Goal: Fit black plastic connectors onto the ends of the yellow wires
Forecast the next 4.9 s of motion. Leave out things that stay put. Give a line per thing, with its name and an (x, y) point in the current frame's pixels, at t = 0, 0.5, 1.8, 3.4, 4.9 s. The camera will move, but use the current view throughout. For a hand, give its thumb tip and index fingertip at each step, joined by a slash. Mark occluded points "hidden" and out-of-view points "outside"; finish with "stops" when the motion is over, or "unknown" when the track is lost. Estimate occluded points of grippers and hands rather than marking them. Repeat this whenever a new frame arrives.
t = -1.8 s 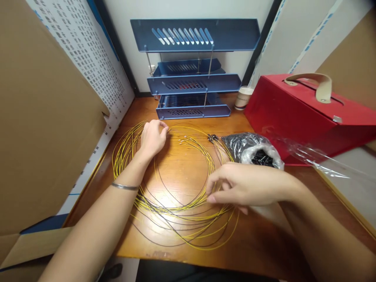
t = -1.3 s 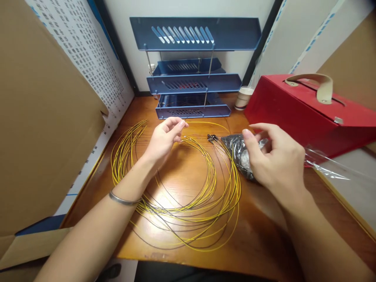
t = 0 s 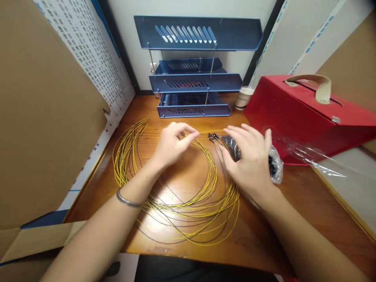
single yellow wire: (206, 132) (193, 197) (194, 197) (208, 144) (200, 134)
left hand: (195, 133)/(194, 135) (161, 126)/(151, 115) (182, 128)/(181, 130) (210, 154)/(210, 154) (248, 169)/(242, 171)
right hand: (223, 146)/(222, 133) (211, 157)/(211, 155) (206, 157)/(203, 156) (288, 156)/(276, 160) (244, 136)/(245, 137)

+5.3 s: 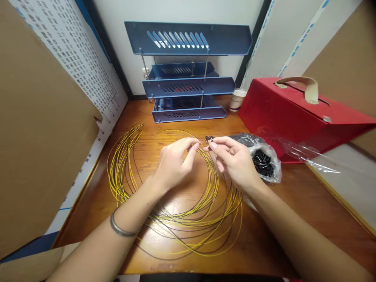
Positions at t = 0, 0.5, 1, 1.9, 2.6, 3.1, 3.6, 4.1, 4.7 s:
small black plastic connector: (206, 148) (206, 148) (203, 149) (201, 151) stops
left hand: (198, 146)/(201, 147) (199, 155)/(201, 157) (198, 156)/(198, 159) (196, 156)/(195, 161) (195, 156)/(195, 159) (197, 157)/(194, 161) stops
right hand: (209, 142)/(212, 144) (208, 146)/(211, 148) (205, 148)/(210, 151) (204, 151)/(204, 150) (202, 152)/(204, 151) (201, 154)/(202, 154) stops

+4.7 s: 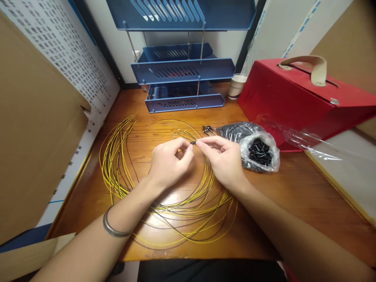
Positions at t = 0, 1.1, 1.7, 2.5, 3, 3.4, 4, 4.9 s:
single yellow wire: (193, 129) (196, 145) (171, 188) (180, 182) (190, 200) (197, 202) (198, 206) (198, 207)
small black plastic connector: (193, 142) (188, 156) (188, 146) (187, 136) (190, 138) (188, 137) (185, 136) (191, 138)
left hand: (191, 148)/(191, 153) (187, 132)/(189, 139) (198, 143)/(197, 142) (189, 135)/(187, 133) (195, 141)/(189, 139) (191, 138)/(189, 135) (195, 140)/(185, 137) (195, 138)/(193, 138)
right hand: (197, 143)/(196, 143) (191, 154)/(193, 156) (198, 141)/(199, 143) (206, 134)/(202, 130) (219, 127)/(203, 127) (202, 136)/(197, 142) (197, 144)/(196, 151) (200, 147)/(199, 157)

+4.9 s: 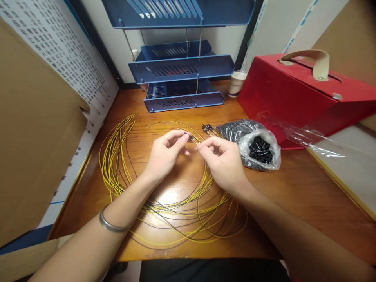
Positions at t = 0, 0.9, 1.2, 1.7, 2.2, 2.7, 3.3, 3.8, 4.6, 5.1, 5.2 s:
single yellow wire: (197, 207) (198, 207) (199, 207) (199, 207) (199, 207) (199, 206) (199, 206) (196, 203) (189, 202) stops
left hand: (193, 137)/(191, 137) (186, 135)/(184, 139) (191, 138)/(191, 140) (191, 139)/(192, 139) (185, 134)/(185, 136) (189, 139)/(185, 145) (189, 137)/(189, 140) (191, 137)/(192, 136) (189, 139)/(191, 134) (188, 137)/(188, 135) (185, 133)/(183, 135)
right hand: (199, 146)/(198, 156) (197, 149)/(197, 158) (200, 143)/(200, 152) (197, 146)/(197, 156) (200, 144)/(200, 154) (199, 145)/(199, 155) (198, 146)/(198, 155) (205, 133)/(202, 140) (201, 134)/(198, 140) (202, 135)/(200, 141) (204, 133)/(201, 141)

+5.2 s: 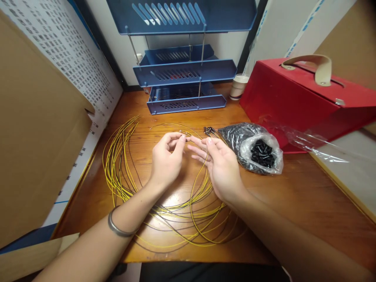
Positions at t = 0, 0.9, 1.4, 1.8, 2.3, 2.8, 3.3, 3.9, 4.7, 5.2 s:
single yellow wire: (190, 204) (192, 207) (195, 206) (195, 206) (194, 207) (196, 208) (195, 208) (217, 207) stops
small black plastic connector: (186, 139) (194, 139) (199, 139) (198, 139) (196, 141) (198, 142) (199, 140) (191, 139) (192, 145) (194, 145)
left hand: (187, 136)/(186, 137) (197, 144)/(204, 146) (199, 148)/(201, 148) (193, 149)/(194, 154) (199, 153)/(198, 137) (177, 140)/(175, 142) (200, 157)/(201, 137) (197, 146)/(193, 133) (194, 138)/(195, 141) (197, 139)/(197, 142)
right hand: (206, 136)/(203, 144) (197, 145)/(192, 148) (201, 141)/(195, 145) (200, 142)/(194, 145) (198, 144)/(192, 147) (198, 144)/(195, 147) (199, 142)/(196, 146) (203, 142)/(202, 148) (200, 153)/(202, 162) (200, 154)/(200, 160)

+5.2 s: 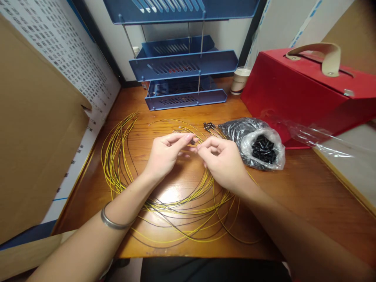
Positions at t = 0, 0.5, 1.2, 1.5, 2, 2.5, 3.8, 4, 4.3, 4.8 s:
left hand: (195, 135)/(196, 138) (195, 136)/(196, 136) (143, 121)/(145, 128) (145, 125)/(145, 114) (196, 144)/(192, 139) (195, 139)/(192, 139) (192, 139)/(193, 145) (196, 143)/(195, 139) (192, 140)/(193, 138) (193, 141)/(194, 139)
right hand: (199, 150)/(199, 157) (194, 143)/(191, 151) (194, 142)/(194, 148) (194, 143)/(193, 147) (195, 143)/(193, 147) (193, 145)/(197, 149) (198, 141)/(198, 143) (197, 143)/(197, 145) stops

